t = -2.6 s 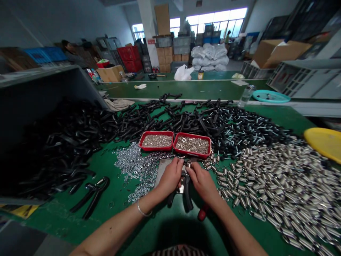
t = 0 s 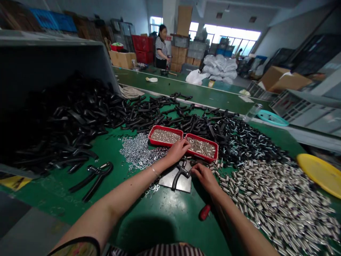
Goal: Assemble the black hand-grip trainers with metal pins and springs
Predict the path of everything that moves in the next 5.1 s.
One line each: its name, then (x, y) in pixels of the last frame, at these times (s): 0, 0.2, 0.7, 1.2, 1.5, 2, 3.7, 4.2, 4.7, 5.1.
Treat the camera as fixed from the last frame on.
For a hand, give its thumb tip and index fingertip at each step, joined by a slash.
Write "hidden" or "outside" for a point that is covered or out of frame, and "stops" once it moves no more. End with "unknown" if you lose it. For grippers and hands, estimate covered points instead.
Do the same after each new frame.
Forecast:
wooden-handled hammer: (221, 215) (221, 215) (221, 215) (221, 215) (213, 198) (216, 190) (245, 191) stops
red-handled screwdriver: (205, 211) (205, 211) (205, 211) (205, 211) (205, 211) (205, 211) (205, 211) (206, 199) (207, 188) (218, 169)
left hand: (189, 147)/(190, 147) (179, 159)/(179, 161) (178, 163)/(178, 165) (181, 164)/(180, 165) (183, 176)/(183, 169) (178, 177)/(183, 169) (178, 171)/(182, 163) (179, 172)/(182, 164) (180, 173)/(183, 164) (179, 173)/(179, 164)
right hand: (193, 169)/(192, 172) (191, 161)/(191, 165) (188, 158)/(189, 161) (187, 158)/(186, 160) (199, 170)/(203, 169) (207, 177)/(206, 176) unknown

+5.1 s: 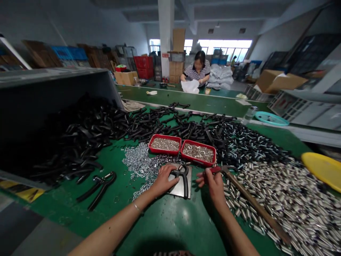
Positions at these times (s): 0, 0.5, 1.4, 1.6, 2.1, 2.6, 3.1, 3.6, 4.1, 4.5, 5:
red-handled screwdriver: (213, 171) (186, 158) (168, 151) (179, 148) (182, 158) (187, 149) (183, 185) stops
left hand: (178, 178)/(177, 169) (177, 179)/(176, 170) (177, 178)/(176, 170) (177, 179)/(176, 170) (177, 179)/(176, 170) (177, 178)/(177, 170) (169, 154)/(173, 153) (162, 142)/(163, 143) (159, 144)/(160, 143) (169, 166)/(170, 164) (171, 169)/(171, 170)
right hand: (207, 169)/(206, 171) (189, 163)/(190, 164) (178, 157)/(181, 160) (189, 152)/(190, 155) (186, 165)/(189, 165) (196, 153)/(193, 161) (197, 165)/(196, 165) (170, 145)/(170, 145) (179, 145)/(178, 145) (185, 170)/(186, 172) (180, 173)/(182, 175)

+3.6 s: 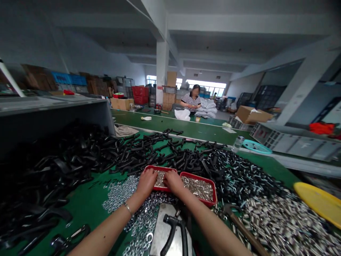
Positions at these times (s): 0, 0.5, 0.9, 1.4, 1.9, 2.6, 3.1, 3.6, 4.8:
black hand-grip trainer: (176, 228) (176, 228) (176, 228) (176, 230) (179, 235) (181, 233) (180, 231) (178, 234) (179, 231)
wooden-handled hammer: (247, 237) (247, 237) (247, 237) (247, 237) (247, 237) (247, 237) (263, 252) outside outside
left hand: (155, 177)/(157, 178) (152, 180)/(154, 179) (165, 212)/(166, 210) (168, 218)/(168, 217) (178, 219)/(176, 220) (178, 222)/(176, 223) (177, 226)/(179, 222) (162, 185)/(163, 185) (179, 207)/(180, 208)
right hand: (165, 180)/(165, 179) (176, 181)/(175, 181) (185, 217)/(186, 219) (179, 222)/(180, 223) (180, 223)/(180, 225) (190, 241)/(178, 225) (252, 241)/(254, 240) outside/(223, 255) (218, 253)/outside

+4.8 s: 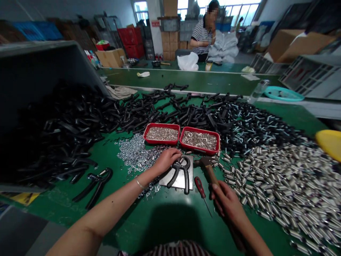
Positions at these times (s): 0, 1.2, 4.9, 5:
black hand-grip trainer: (181, 171) (183, 173) (86, 190) (86, 190)
wooden-handled hammer: (221, 197) (226, 194) (288, 210) (288, 210)
left hand: (181, 155)/(183, 156) (184, 160)/(186, 157) (189, 166)/(189, 163) (191, 168)/(190, 165)
right hand: (214, 185)/(213, 187) (215, 183)/(210, 180) (196, 167)/(193, 167) (197, 167)/(194, 169)

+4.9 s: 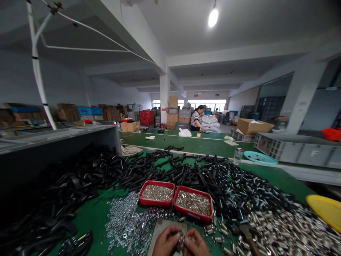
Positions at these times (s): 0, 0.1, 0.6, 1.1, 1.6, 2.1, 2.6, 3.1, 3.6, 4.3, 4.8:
metal coil spring: (182, 240) (183, 242) (185, 243) (185, 242) (184, 240) (183, 242) (184, 243) (186, 243) (187, 232) (166, 230) (171, 241)
left hand: (180, 235)/(181, 233) (182, 239)/(182, 236) (182, 243)/(183, 241) (183, 241)/(184, 242) (183, 238)/(183, 235) (181, 235)/(181, 233) (182, 240)/(183, 237) (183, 242)/(185, 242) (183, 239)/(188, 237) (154, 243)/(160, 236) (85, 217)/(73, 221)
right hand: (187, 238)/(186, 240) (188, 238)/(186, 242) (190, 234)/(189, 240) (189, 241)/(188, 240) (189, 233)/(189, 240) (188, 238)/(189, 237) (188, 238)/(190, 240) (190, 240)/(187, 236) (191, 231)/(190, 223) (165, 233)/(169, 226) (169, 244)/(172, 241)

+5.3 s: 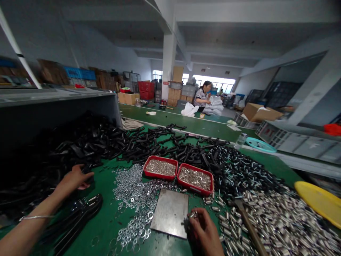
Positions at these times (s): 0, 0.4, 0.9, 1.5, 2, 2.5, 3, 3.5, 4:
metal coil spring: (191, 216) (188, 212) (185, 216) (179, 221) (179, 214) (180, 222) (180, 216) hidden hidden
black plastic grip handle: (85, 173) (156, 213) (169, 228) (167, 240) (164, 235) (169, 226) (176, 233) (157, 219) (167, 202)
left hand: (97, 165)/(90, 162) (157, 204)/(158, 190) (176, 224)/(179, 212) (176, 238)/(179, 224) (178, 231)/(179, 215) (177, 235)/(176, 219) (182, 248)/(181, 228) (167, 199)/(166, 202) (176, 193)/(175, 196)
right hand: (191, 217)/(192, 213) (189, 212)/(192, 209) (185, 217)/(187, 214) (182, 219)/(182, 216) (181, 216)/(181, 212) (179, 226)/(180, 223) (177, 222)/(179, 217) (202, 218)/(201, 220) (192, 203)/(191, 199)

